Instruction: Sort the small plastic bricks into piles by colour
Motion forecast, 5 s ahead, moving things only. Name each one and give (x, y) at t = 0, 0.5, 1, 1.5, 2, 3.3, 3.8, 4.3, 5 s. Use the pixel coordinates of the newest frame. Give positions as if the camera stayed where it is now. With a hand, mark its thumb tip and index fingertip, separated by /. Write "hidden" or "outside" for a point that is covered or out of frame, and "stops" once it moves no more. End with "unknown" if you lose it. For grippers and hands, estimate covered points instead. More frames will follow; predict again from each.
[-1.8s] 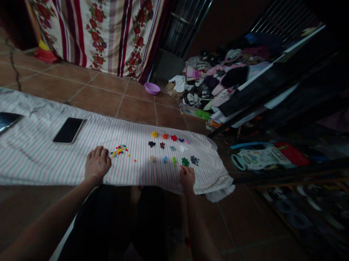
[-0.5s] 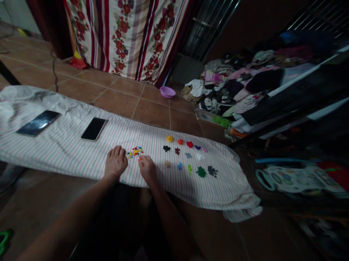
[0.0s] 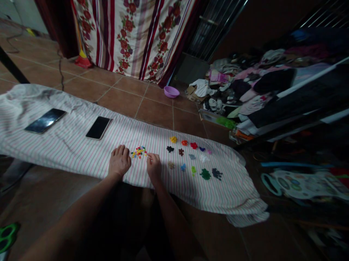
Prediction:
small orange bricks: (149, 157) (143, 156) (144, 158) (150, 159) (145, 159) (170, 156) (197, 152) (198, 149) (189, 146)
right hand: (150, 158)/(146, 156) (139, 158)/(140, 157) (142, 160)/(141, 159) (147, 160)/(147, 158) (145, 159)/(142, 158) (167, 156)/(166, 154) (193, 150)/(193, 149) (195, 148)/(194, 147) (188, 147)/(186, 145)

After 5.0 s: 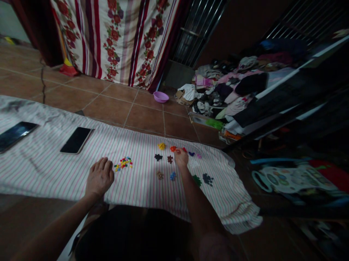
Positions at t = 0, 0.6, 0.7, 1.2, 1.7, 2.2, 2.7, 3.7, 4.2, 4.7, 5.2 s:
small dark green brick: hidden hidden hidden hidden hidden (130, 158) (130, 158) (153, 160) (189, 180) (198, 185) hidden
right hand: (177, 152)/(175, 151) (176, 153)/(174, 152) (176, 154)/(174, 152) (177, 153)/(174, 152) (164, 151)/(162, 150) (135, 160)/(132, 159) (131, 159)/(129, 159) (153, 163)/(150, 160) (190, 181)/(190, 179) (198, 187)/(197, 184) (200, 186)/(197, 182)

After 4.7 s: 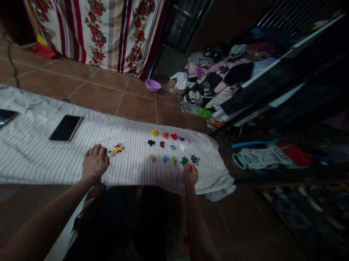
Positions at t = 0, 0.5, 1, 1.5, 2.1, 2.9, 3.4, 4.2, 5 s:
small tan brick: hidden hidden hidden (120, 151) (116, 151) (119, 150) (127, 152) (153, 158) (152, 157)
right hand: (187, 166)/(186, 164) (188, 165)/(187, 162) (164, 156)/(163, 154) (122, 153)/(118, 151) (117, 153)/(114, 151) (119, 151)/(117, 151) (128, 154)/(125, 153) (154, 158)/(153, 158) (151, 159)/(153, 154)

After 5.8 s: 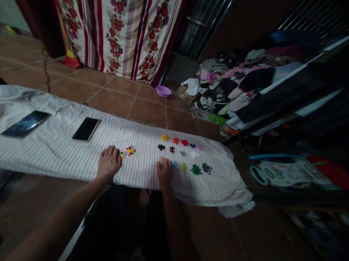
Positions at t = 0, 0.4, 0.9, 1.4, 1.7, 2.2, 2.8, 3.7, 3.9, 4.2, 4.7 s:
small yellow brick: (137, 154) (137, 154) (137, 154) (137, 154) (137, 154) (137, 154) (141, 151) (166, 137) stops
right hand: (159, 162)/(160, 158) (159, 162)/(159, 159) (157, 161)/(158, 159) (164, 161)/(162, 157) (161, 162)/(159, 158) (141, 158)/(139, 157) (142, 154)/(139, 153) (167, 137)/(166, 136) (167, 137)/(166, 136) (167, 137)/(165, 136) (164, 139)/(165, 135)

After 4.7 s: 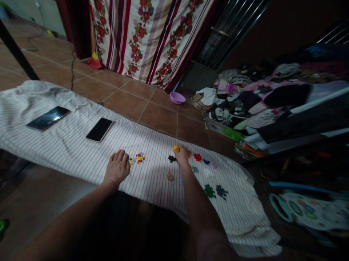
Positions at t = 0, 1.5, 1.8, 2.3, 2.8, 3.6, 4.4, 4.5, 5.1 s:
small red brick: hidden (144, 158) (144, 158) (144, 158) (145, 158) (171, 155) (201, 156) stops
right hand: (175, 150)/(176, 145) (176, 147)/(176, 144) (165, 149)/(162, 146) (146, 158)/(143, 158) (145, 160)/(142, 160) (170, 156)/(167, 154) (202, 157)/(198, 155) stops

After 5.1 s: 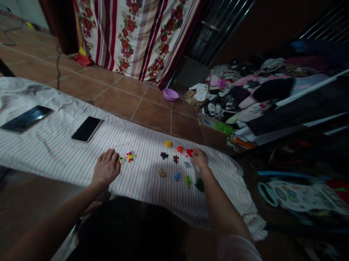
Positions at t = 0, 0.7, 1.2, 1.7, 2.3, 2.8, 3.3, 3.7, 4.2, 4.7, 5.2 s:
right hand: (192, 154)/(190, 151) (188, 155)/(186, 149) (187, 153)/(185, 150) (188, 153)/(186, 149) (191, 151)/(188, 151) (189, 155)/(184, 148) (190, 154)/(186, 151) (183, 148)/(178, 144) (139, 160)/(135, 159) (132, 161)/(129, 159) (131, 161)/(129, 159)

